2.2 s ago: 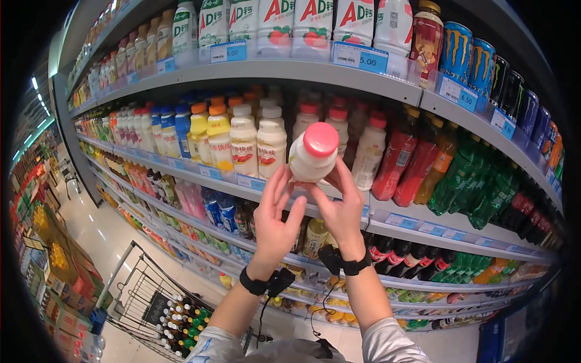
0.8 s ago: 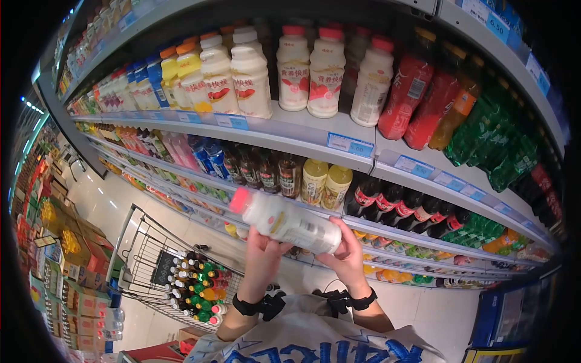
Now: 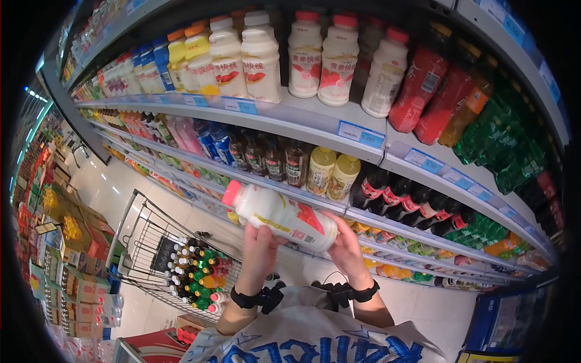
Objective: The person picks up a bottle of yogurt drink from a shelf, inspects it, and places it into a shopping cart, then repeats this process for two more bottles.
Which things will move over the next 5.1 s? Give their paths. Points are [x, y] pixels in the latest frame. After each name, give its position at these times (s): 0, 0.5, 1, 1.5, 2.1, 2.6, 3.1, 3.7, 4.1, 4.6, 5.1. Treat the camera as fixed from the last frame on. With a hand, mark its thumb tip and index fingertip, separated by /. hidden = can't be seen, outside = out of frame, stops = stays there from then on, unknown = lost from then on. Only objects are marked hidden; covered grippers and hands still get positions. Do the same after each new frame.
pink-capped yogurt drink bottle: [282, 216] [294, 212] [286, 220] [283, 213] [290, 205] [278, 218] [281, 210] [286, 208] [302, 230] [290, 229] [283, 233]
left hand: [266, 224]/[269, 206] [275, 222]/[279, 200] [262, 231]/[277, 204] [273, 225]/[273, 205] [279, 222]/[276, 199] [273, 232]/[274, 204] [274, 223]/[270, 200] [273, 217]/[276, 198] [298, 255]/[290, 204] [290, 239]/[268, 180] [249, 207]/[276, 198]
right hand: [331, 241]/[324, 213] [344, 244]/[325, 217] [344, 231]/[309, 226] [324, 247]/[318, 216] [328, 247]/[317, 218] [336, 233]/[304, 225] [313, 252]/[319, 212] [306, 266]/[306, 225] [300, 262]/[306, 220] [295, 286]/[300, 241] [288, 282]/[303, 230]

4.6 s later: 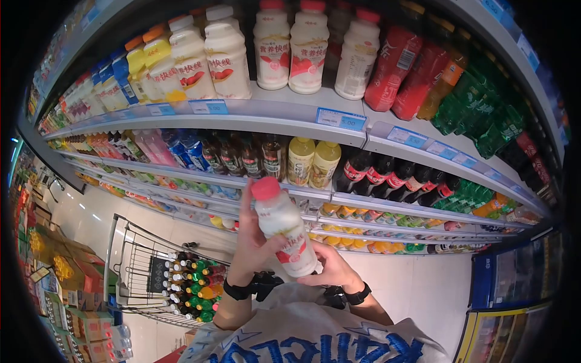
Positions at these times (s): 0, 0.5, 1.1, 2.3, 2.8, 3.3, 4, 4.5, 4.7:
pink-capped yogurt drink bottle: [284, 228] [273, 234] [315, 223] [240, 353] [228, 361] [203, 317] [210, 298] [207, 295] [207, 295]
left hand: [288, 239]/[252, 181] [236, 213]/[262, 197] [272, 216]/[282, 200] outside/[219, 357] [235, 359]/[222, 355] [217, 319]/[205, 316] [217, 300]/[224, 303] [216, 299]/[218, 300] [219, 306]/[220, 305]
right hand: [300, 283]/[295, 237] [293, 282]/[297, 226] [336, 253]/[334, 210] [254, 323]/[249, 324] [233, 341]/[233, 343] [213, 309]/[214, 314] [215, 293]/[217, 296] [213, 286]/[218, 292] [217, 289]/[224, 290]

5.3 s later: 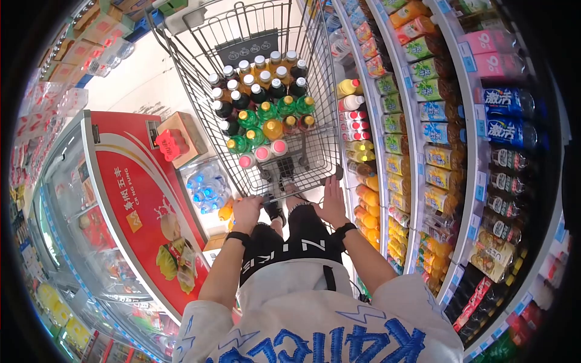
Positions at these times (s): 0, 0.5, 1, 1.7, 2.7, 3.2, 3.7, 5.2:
wire shopping cart: [263, 104] [264, 90] [255, 57] [248, 32] [291, 30] [295, 19] stops
left hand: [262, 205]/[261, 203] [256, 192]/[258, 191] [241, 156]/[243, 153] [228, 124]/[229, 127] [341, 147]/[343, 132] [529, 255]/[535, 248] unknown
right hand: [316, 202]/[329, 178] [319, 187]/[326, 163] [307, 160]/[314, 128] [293, 133]/[305, 109] [435, 180]/[437, 172] [534, 288]/[540, 278] unknown

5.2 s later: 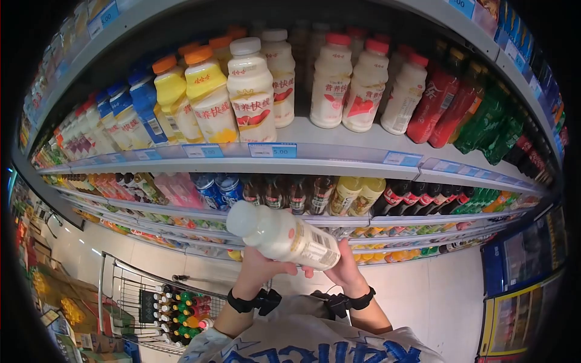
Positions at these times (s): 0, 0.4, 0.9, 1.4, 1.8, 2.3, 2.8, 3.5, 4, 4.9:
white-capped yogurt drink bottle: [286, 237] [294, 222] [292, 235] [282, 229] [292, 239] [277, 233] [284, 230] [278, 229] [269, 238] [268, 230]
left hand: [298, 271]/[283, 215] [295, 245]/[279, 222] [281, 251]/[280, 232] [268, 242]/[269, 224] [289, 263]/[276, 229] [253, 247]/[263, 227] [270, 248]/[266, 225] [266, 249]/[256, 223] [257, 247]/[251, 223] [246, 235]/[246, 217]
right hand: [346, 238]/[307, 239] [337, 251]/[330, 219] [352, 242]/[317, 232] [346, 244]/[316, 229] [350, 251]/[316, 236] [331, 258]/[307, 238] [338, 265]/[311, 241] [326, 268]/[302, 241] [323, 252]/[292, 244] [296, 275]/[291, 240]

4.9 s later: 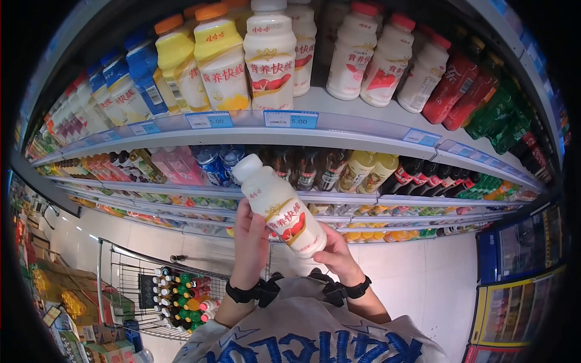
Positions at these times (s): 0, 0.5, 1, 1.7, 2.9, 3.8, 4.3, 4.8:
white-capped yogurt drink bottle: [281, 208] [299, 231] [310, 219] [332, 219] [227, 314] [191, 339] [194, 302] [207, 296]
left hand: [260, 214]/[258, 194] [293, 260]/[282, 207] [305, 213]/[298, 182] [302, 205]/[325, 200] [193, 321]/[197, 311] [194, 345]/[178, 341] [192, 309]/[185, 305] [204, 300]/[212, 302]
right hand: [313, 256]/[305, 219] [301, 265]/[299, 221] [321, 275]/[322, 224] [349, 234]/[348, 198] [263, 324]/[243, 300] [190, 327]/[191, 335] [195, 295]/[196, 299] [203, 289]/[206, 293]

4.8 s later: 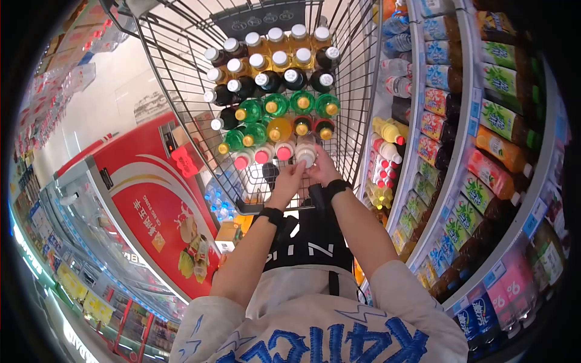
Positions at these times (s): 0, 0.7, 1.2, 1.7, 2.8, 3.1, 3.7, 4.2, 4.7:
left hand: [303, 164]/[299, 169] [303, 149]/[307, 163] [290, 181]/[286, 184] [270, 271]/[273, 260] outside outside outside outside outside
right hand: [316, 143]/[308, 145] [316, 135]/[308, 137] [318, 167]/[314, 166] [322, 275]/[318, 260] outside outside outside outside outside

